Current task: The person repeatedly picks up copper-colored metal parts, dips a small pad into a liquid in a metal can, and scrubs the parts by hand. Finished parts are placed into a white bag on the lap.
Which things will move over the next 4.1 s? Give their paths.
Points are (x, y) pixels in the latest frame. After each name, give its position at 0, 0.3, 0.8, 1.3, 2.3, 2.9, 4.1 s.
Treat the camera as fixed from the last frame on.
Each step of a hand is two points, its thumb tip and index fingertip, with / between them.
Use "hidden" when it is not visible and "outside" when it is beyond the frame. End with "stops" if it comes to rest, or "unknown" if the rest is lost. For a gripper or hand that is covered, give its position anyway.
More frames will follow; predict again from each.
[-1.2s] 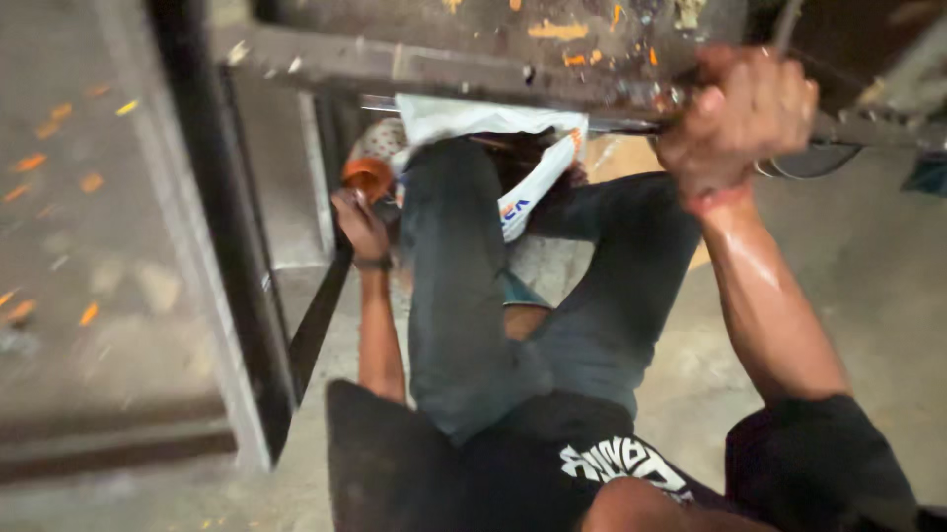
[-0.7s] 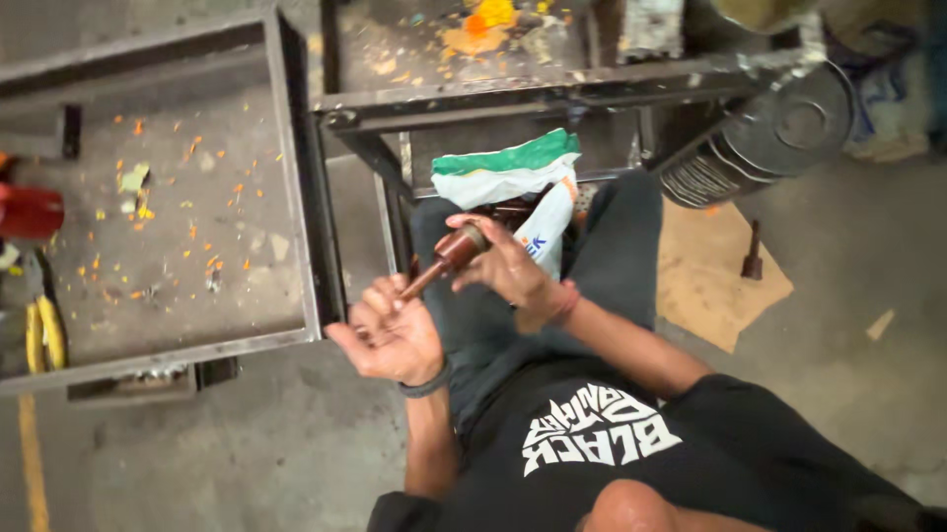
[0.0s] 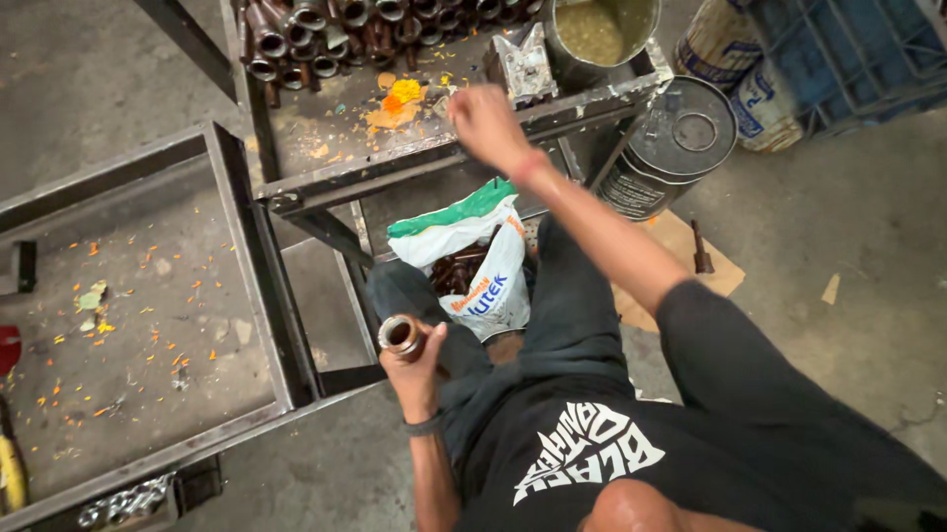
copper-colored metal part with stem: (400, 337) (409, 347) (438, 299) (458, 317) (468, 331) (485, 337) (485, 333)
small beige scrubbing pad: (442, 103) (451, 143) (469, 222) (486, 311) (493, 325) hidden hidden
left hand: (442, 329)/(423, 330) (449, 336)/(432, 340) (467, 297)/(446, 294) (468, 315)/(463, 300) (481, 324)/(473, 299) (506, 343)/(496, 316) (507, 333)/(494, 311)
right hand: (453, 110)/(448, 116) (432, 95)/(431, 93) (484, 225)/(476, 220) (501, 321)/(487, 315) (498, 328)/(493, 326) (519, 329)/(511, 328) (520, 318)/(506, 313)

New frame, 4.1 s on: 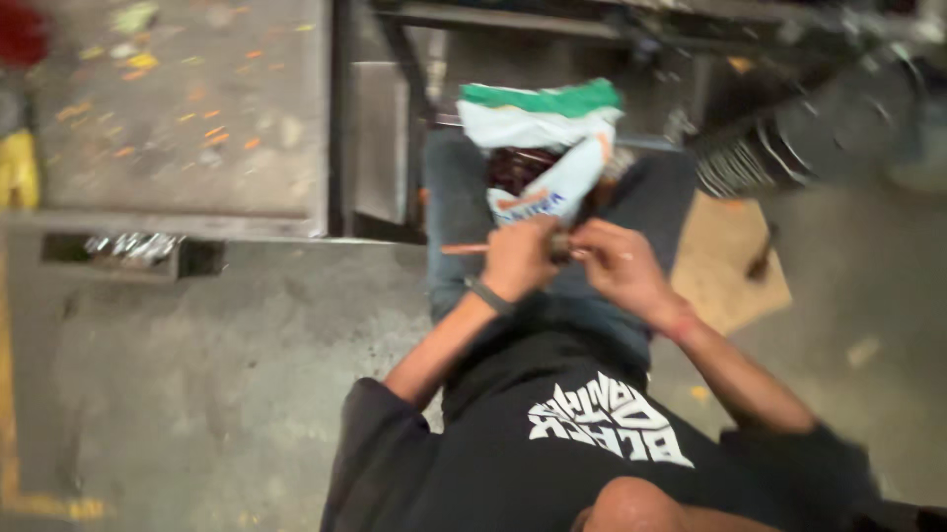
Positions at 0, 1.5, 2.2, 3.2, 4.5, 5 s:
copper-colored metal part with stem: (536, 247) (552, 243) (560, 256) (536, 251) (502, 201) hidden
small beige scrubbing pad: hidden (617, 223) (580, 236) (543, 235) (693, 224) hidden
left hand: (558, 257)/(555, 229) (574, 261)/(568, 235) (551, 221)/(581, 241) (523, 209)/(553, 240) (459, 146)/(510, 169) (553, 126)/(555, 143)
right hand: (585, 250)/(573, 238) (632, 238)/(619, 234) (584, 254)/(575, 243) (558, 266)/(539, 251) (699, 248)/(691, 231) (754, 336)/(757, 333)

